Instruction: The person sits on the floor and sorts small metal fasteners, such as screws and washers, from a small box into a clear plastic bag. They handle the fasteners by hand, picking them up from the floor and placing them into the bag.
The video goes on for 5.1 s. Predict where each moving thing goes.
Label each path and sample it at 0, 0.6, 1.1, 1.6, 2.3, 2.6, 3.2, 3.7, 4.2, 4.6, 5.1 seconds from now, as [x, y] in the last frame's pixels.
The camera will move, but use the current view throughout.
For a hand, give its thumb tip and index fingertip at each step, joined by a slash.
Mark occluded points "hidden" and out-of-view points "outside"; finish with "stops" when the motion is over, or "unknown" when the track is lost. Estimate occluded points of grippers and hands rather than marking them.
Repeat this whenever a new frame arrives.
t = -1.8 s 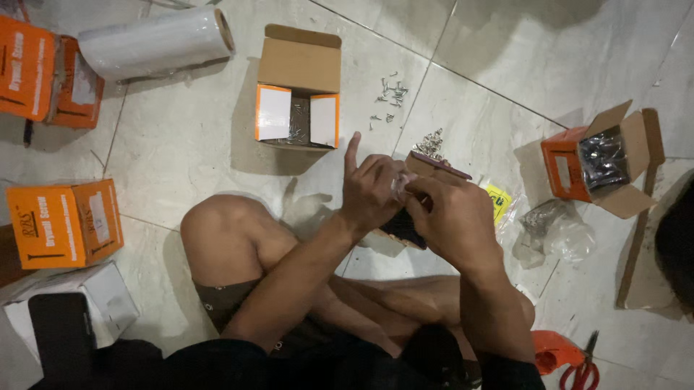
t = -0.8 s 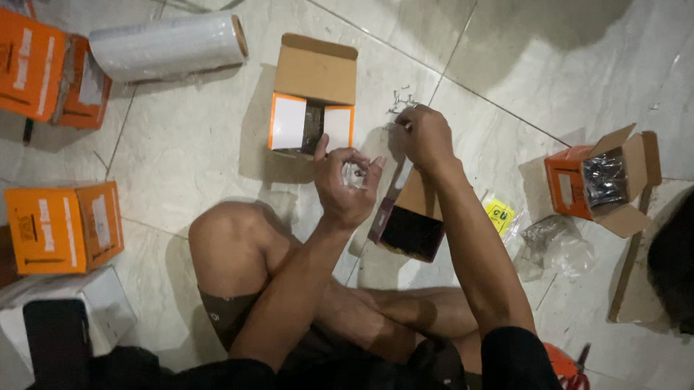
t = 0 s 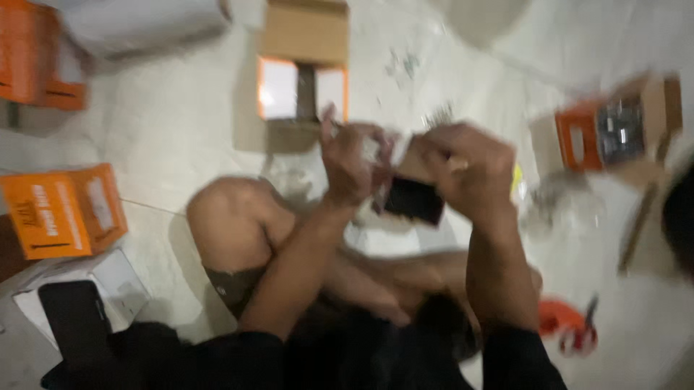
small clear plastic bag: [374, 149] [387, 171] [390, 174] [393, 179] [416, 206] [402, 192] [401, 188] [401, 186] [402, 213] [399, 215] [401, 207]
left hand: [393, 135]/[380, 139] [414, 156]/[399, 157] [417, 162]/[404, 162] [421, 167]/[407, 165] [440, 200]/[423, 192] [432, 184]/[418, 180] [430, 180]/[416, 178] [428, 178]/[414, 174] [438, 202]/[418, 191] [434, 203]/[415, 193] [435, 198]/[417, 184]
right hand: [421, 146]/[418, 144] [412, 208]/[417, 201] [433, 208]/[432, 202] [438, 217]/[441, 195] [427, 221]/[450, 192] [423, 214]/[433, 202] [403, 213]/[410, 194] [413, 199]/[414, 191] [435, 208]/[437, 204] [444, 206]/[442, 200] [432, 209]/[435, 205]

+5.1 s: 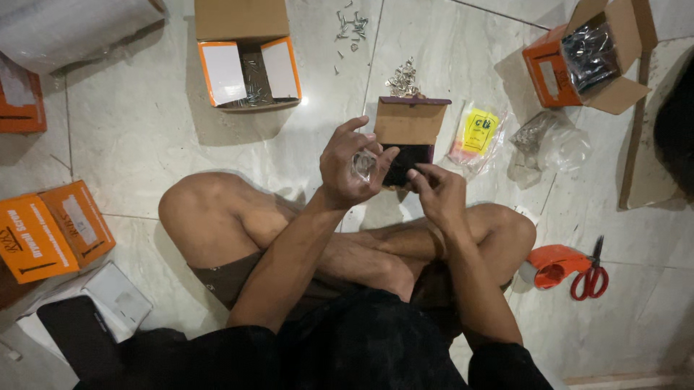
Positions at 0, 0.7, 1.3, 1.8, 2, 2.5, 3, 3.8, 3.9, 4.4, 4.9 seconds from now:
small clear plastic bag: [363, 165] [365, 161] [368, 164] [381, 165] [386, 170] [366, 147] [368, 146] [374, 151] [378, 155] [382, 155] [368, 150]
black screw: [413, 169] [420, 176] [432, 173] [389, 166] [387, 169] hidden hidden hidden hidden hidden hidden
black screw: hidden hidden hidden hidden hidden hidden hidden [429, 159] [406, 156] [391, 150] hidden
left hand: [397, 149]/[373, 137] [396, 146]/[376, 134] [397, 150]/[377, 134] [401, 147]/[392, 133] [410, 166]/[393, 131] [390, 135]/[367, 108] [392, 134]/[371, 108] [393, 138]/[382, 110] [397, 145]/[386, 117] [398, 146]/[388, 121] [391, 139]/[374, 110]
right hand: [412, 170]/[414, 166] [425, 174]/[421, 174] [440, 181]/[438, 191] [411, 174]/[414, 172] [399, 181]/[398, 167] [396, 179]/[407, 160] [424, 175]/[419, 168] [437, 159]/[440, 152] [415, 162]/[414, 158] [406, 156]/[397, 159] [409, 158]/[412, 150]

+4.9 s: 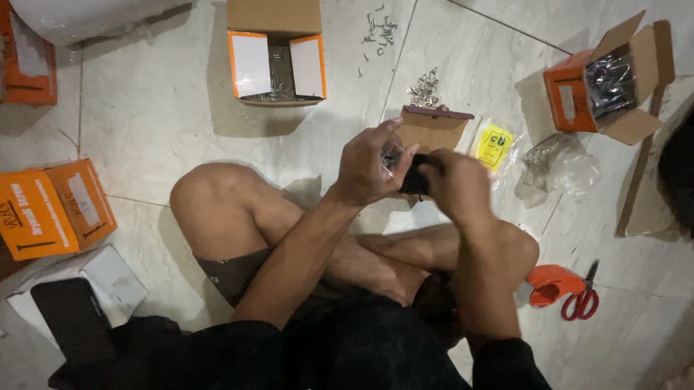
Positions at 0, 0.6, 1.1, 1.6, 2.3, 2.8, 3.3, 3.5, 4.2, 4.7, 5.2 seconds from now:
small clear plastic bag: [389, 158] [380, 190] [342, 144] [336, 152] [346, 140] [394, 175] [331, 143] [320, 134] [334, 132] [334, 131] [334, 138]
black screw: hidden hidden [415, 172] [433, 182] [449, 171] hidden hidden hidden hidden hidden hidden
left hand: [413, 149]/[401, 119] [412, 174]/[399, 160] [310, 99]/[336, 70] [294, 103]/[350, 76] [394, 151]/[342, 79] [419, 174]/[406, 133] [371, 124]/[311, 95] [355, 114]/[292, 84] [360, 115]/[313, 86] [367, 113]/[308, 82] [301, 90]/[331, 54]
right hand: [424, 168]/[427, 160] [404, 173]/[410, 170] [420, 178]/[426, 180] [434, 185]/[434, 185] [452, 179]/[459, 171] [410, 192]/[400, 190] [366, 67]/[374, 59] [365, 73]/[366, 72] [365, 121]/[404, 124] [393, 67]/[383, 65] [382, 107]/[386, 87]

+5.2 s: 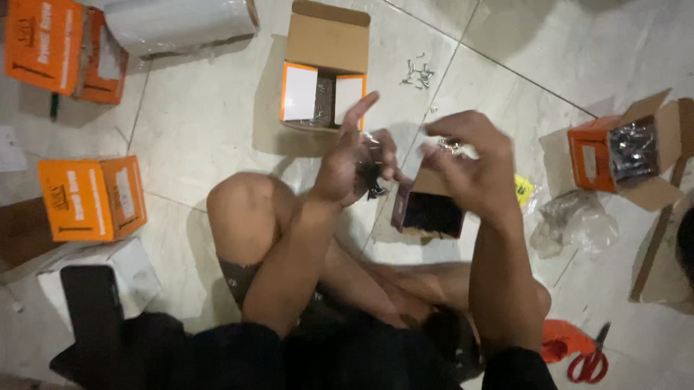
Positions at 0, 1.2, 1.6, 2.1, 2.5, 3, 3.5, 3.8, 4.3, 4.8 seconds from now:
small clear plastic bag: [371, 167] [507, 362] [506, 343] [481, 316] [474, 293] [498, 273] [500, 276] [501, 279] [471, 303] [534, 276]
left hand: [350, 122]/[378, 92] [510, 365]/[511, 361] [498, 349]/[495, 347] [486, 301]/[480, 294] [477, 262]/[479, 258] [474, 299]/[482, 275] [473, 313]/[474, 268] [474, 325]/[477, 276] [470, 288]/[466, 271] [527, 268]/[530, 270]
right hand: [420, 145]/[427, 129] [524, 357]/[571, 348] [513, 336]/[539, 320] [503, 303]/[502, 299] [505, 280]/[504, 283] [539, 229]/[530, 238] [545, 245]/[534, 243] [543, 242]/[532, 237] [477, 292]/[481, 282] [536, 282]/[543, 278]

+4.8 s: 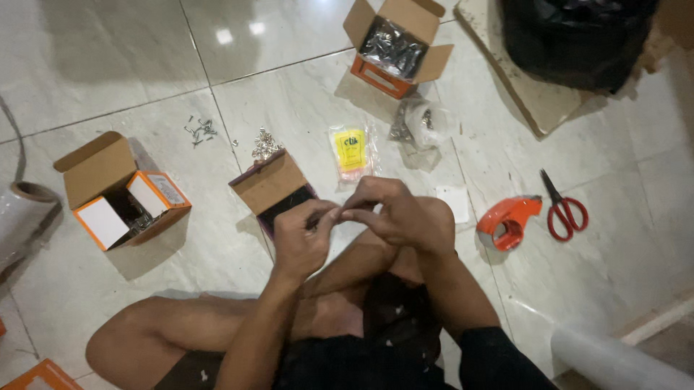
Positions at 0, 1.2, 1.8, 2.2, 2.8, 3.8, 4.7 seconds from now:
small clear plastic bag: [340, 212] [383, 142] [395, 149] [405, 154] hidden hidden hidden
small clear plastic bag: hidden hidden hidden hidden hidden [303, 308] [292, 255]
small purple box of black screws: [276, 197] [276, 197] [276, 197] [283, 204] [348, 159] stops
left hand: [339, 209]/[340, 209] [371, 185]/[358, 157] [367, 192]/[353, 159] [287, 219]/[251, 202] [341, 195]/[319, 181] [309, 304]/[304, 310] [296, 271]/[284, 249]
right hand: [340, 217]/[340, 211] [385, 147]/[378, 140] [382, 142]/[382, 147] [401, 144]/[400, 145] [359, 184]/[359, 184] [310, 315]/[311, 306] [295, 259]/[288, 252]

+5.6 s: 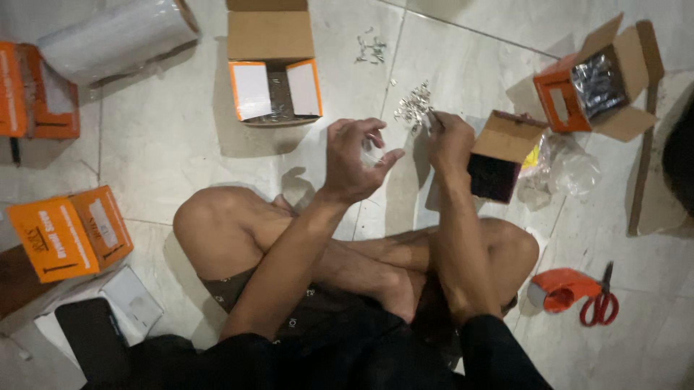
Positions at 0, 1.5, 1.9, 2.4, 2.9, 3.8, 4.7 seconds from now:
small clear plastic bag: [372, 153] [358, 143] [355, 144] [359, 143] [362, 140] [354, 142] [376, 155]
left hand: [404, 154]/[384, 125] [383, 138]/[362, 113] [381, 136]/[359, 110] [380, 133]/[364, 114] [374, 129]/[365, 117] [373, 127]/[364, 115] [401, 148]/[394, 131]
right hand: [433, 118]/[432, 113] [385, 70]/[386, 67] [388, 70]/[391, 66] [374, 84]/[379, 80] [372, 134]/[376, 130] [404, 94]/[401, 93] [493, 181]/[493, 170]

